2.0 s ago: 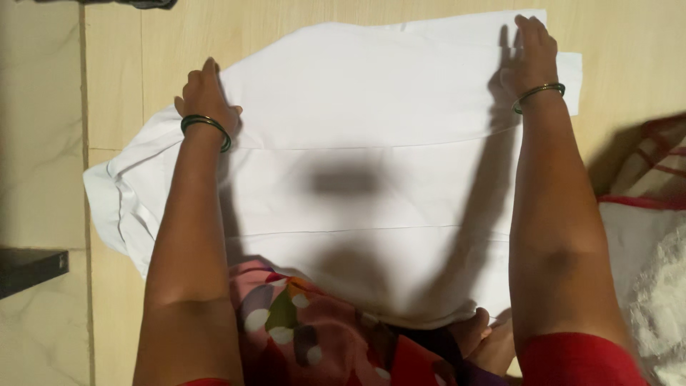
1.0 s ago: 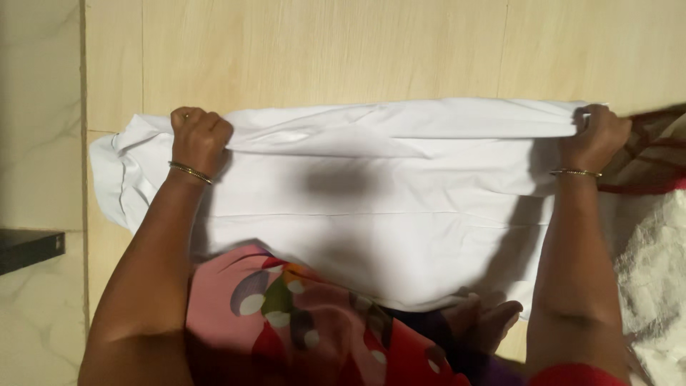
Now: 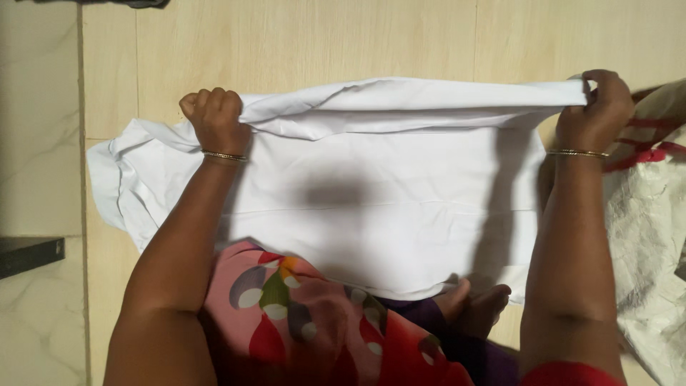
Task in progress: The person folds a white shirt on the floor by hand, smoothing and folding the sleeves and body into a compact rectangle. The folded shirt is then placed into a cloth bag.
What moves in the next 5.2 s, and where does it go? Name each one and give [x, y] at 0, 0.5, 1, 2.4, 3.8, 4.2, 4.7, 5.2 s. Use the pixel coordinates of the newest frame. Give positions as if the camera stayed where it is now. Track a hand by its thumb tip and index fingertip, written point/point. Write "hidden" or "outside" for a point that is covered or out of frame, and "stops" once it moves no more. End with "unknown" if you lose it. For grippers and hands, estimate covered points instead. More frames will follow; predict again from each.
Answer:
white collared shirt: [334, 191] [332, 197] [332, 191] [334, 193] [329, 161] [340, 164] [330, 141] [329, 145]
left hand: [231, 113]/[237, 113] [252, 151]/[254, 147] [255, 153]/[257, 155] [269, 162]/[262, 153] [248, 122]/[238, 83] [229, 186]/[192, 158] [208, 180]/[173, 181] [161, 188]/[120, 182]
right hand: [582, 102]/[579, 90] [537, 172]/[541, 161] [510, 148]/[534, 133] [528, 166]/[527, 162] [514, 117]/[527, 96] [530, 196]/[539, 191] [507, 231]/[528, 232] [527, 229]/[548, 212]

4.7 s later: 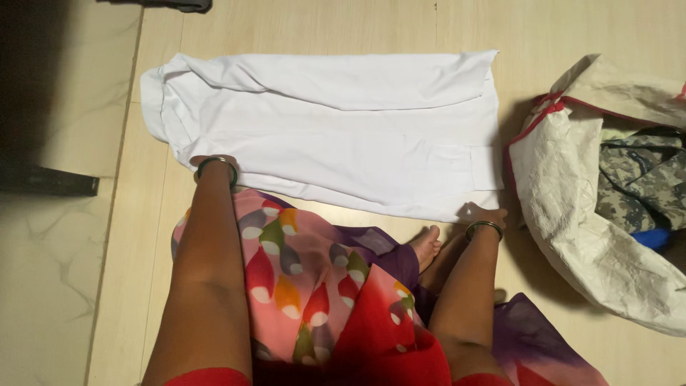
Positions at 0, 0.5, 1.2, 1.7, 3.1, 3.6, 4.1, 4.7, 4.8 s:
white collared shirt: [327, 130] [325, 125] [311, 118] [311, 111] [320, 111] [318, 101] [318, 100] [317, 103] [316, 105]
left hand: [226, 158]/[197, 160] [190, 155]/[159, 148] [184, 128]/[163, 116] [186, 110]/[182, 107] [281, 131]/[274, 111] [263, 110]/[262, 110] [261, 108]/[260, 106] [277, 120]/[270, 95] [278, 122]/[273, 100]
right hand: [476, 214]/[496, 217] [491, 206]/[507, 193] [503, 164]/[501, 161] [487, 124]/[488, 122] [456, 143]/[462, 126] [492, 138]/[497, 128] [503, 94]/[503, 91] [451, 119]/[466, 103] [449, 123]/[463, 108]

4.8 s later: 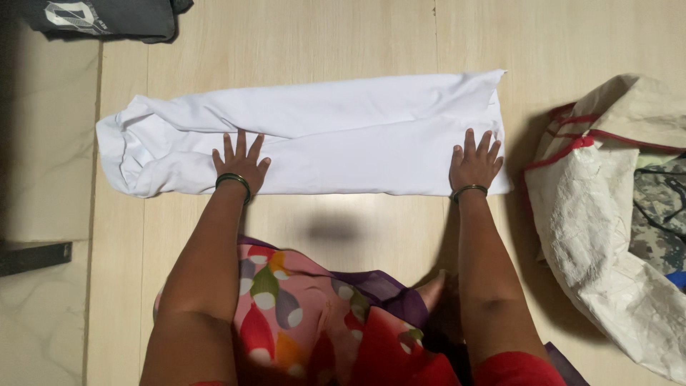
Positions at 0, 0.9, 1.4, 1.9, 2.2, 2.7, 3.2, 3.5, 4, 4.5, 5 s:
white collared shirt: [309, 138] [306, 164] [304, 163] [305, 166] [305, 164] [307, 166] [304, 164] [304, 166] [313, 171] [315, 175] [311, 170]
left hand: [268, 160]/[261, 134] [291, 174]/[286, 143] [292, 178]/[288, 149] [291, 177]/[286, 151] [292, 177]/[287, 150] [293, 177]/[288, 151] [321, 182]/[321, 153] [321, 184]/[321, 155] [318, 180]/[316, 151] [323, 183]/[322, 152] [328, 193]/[332, 165]
right hand: [458, 149]/[473, 131] [482, 159]/[490, 164] [486, 175]/[492, 181] [464, 178]/[474, 176] [454, 189]/[460, 181] [469, 181]/[506, 172] [463, 185]/[494, 187] [466, 183]/[490, 177] [495, 183]/[507, 174] [442, 167]/[444, 155] [428, 178]/[433, 173]

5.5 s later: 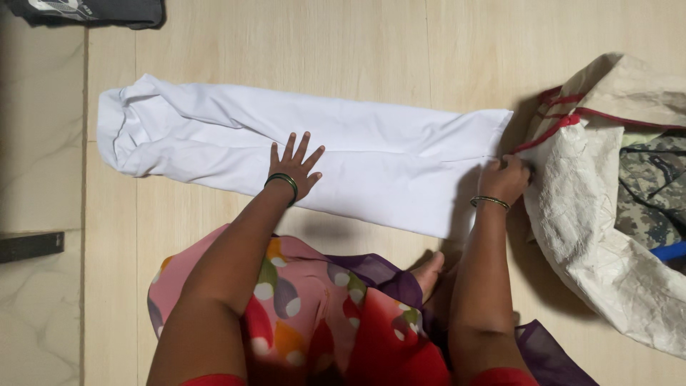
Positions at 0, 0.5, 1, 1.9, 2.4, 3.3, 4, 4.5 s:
white collared shirt: [300, 150] [300, 149] [300, 152] [302, 152] [299, 150] [309, 154] [296, 155] [279, 151]
right hand: [495, 159]/[506, 155] [476, 149]/[494, 142] [481, 163]/[484, 159] [473, 164]/[479, 161] [486, 167]/[491, 169] [488, 172]/[498, 165] [392, 146]/[394, 130] [396, 162]/[392, 157]

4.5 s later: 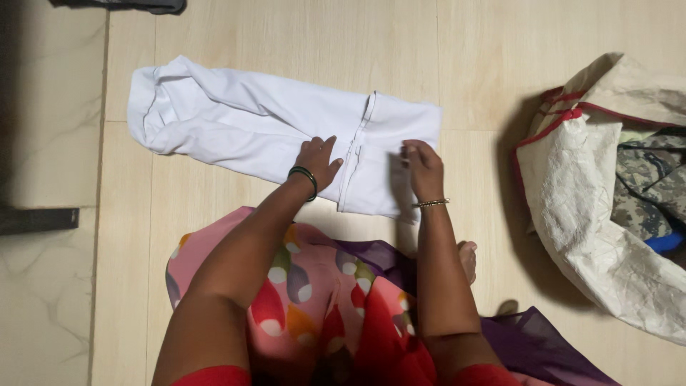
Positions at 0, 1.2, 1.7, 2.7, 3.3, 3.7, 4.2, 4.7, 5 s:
left hand: [339, 161]/[331, 138] [380, 122]/[369, 131] [349, 123]/[343, 122] [360, 163]/[350, 134] [359, 144]/[341, 118] [363, 145]/[336, 111] [369, 128]/[345, 110] [370, 112]/[359, 97] [352, 126]/[333, 112]
right hand: [405, 149]/[401, 144] [378, 180]/[389, 157] [373, 181]/[382, 158] [409, 173]/[427, 163] [393, 216]/[394, 198] [397, 212]/[401, 204] [385, 215]/[382, 193] [372, 207]/[381, 191] [370, 209]/[377, 189]

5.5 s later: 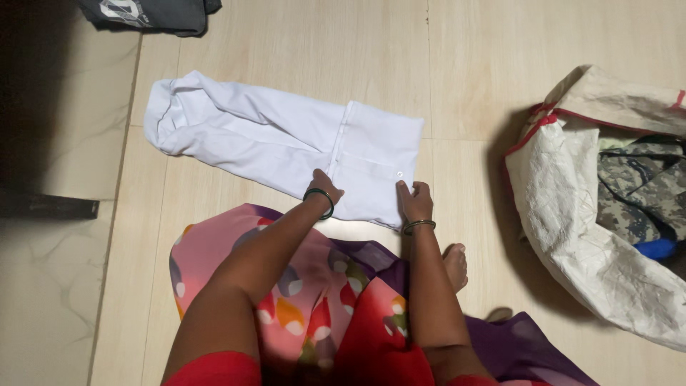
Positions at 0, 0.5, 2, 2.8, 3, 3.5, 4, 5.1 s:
white collared shirt: [287, 147] [294, 155] [340, 135] [348, 130] [347, 131] [351, 134] [361, 146] [360, 166]
left hand: [344, 190]/[321, 175] [348, 199]/[334, 166] [347, 232]/[348, 199] [337, 221]/[355, 194] [341, 229]/[371, 207] [349, 238]/[379, 217] [362, 234]/[383, 219] [336, 193]/[341, 195]
right hand: [399, 185]/[413, 187] [394, 207]/[416, 199] [436, 189]/[456, 171] [439, 195]/[454, 184] [444, 193]/[456, 182] [442, 195]/[451, 185] [464, 207]/[478, 188] [418, 132]/[417, 149]

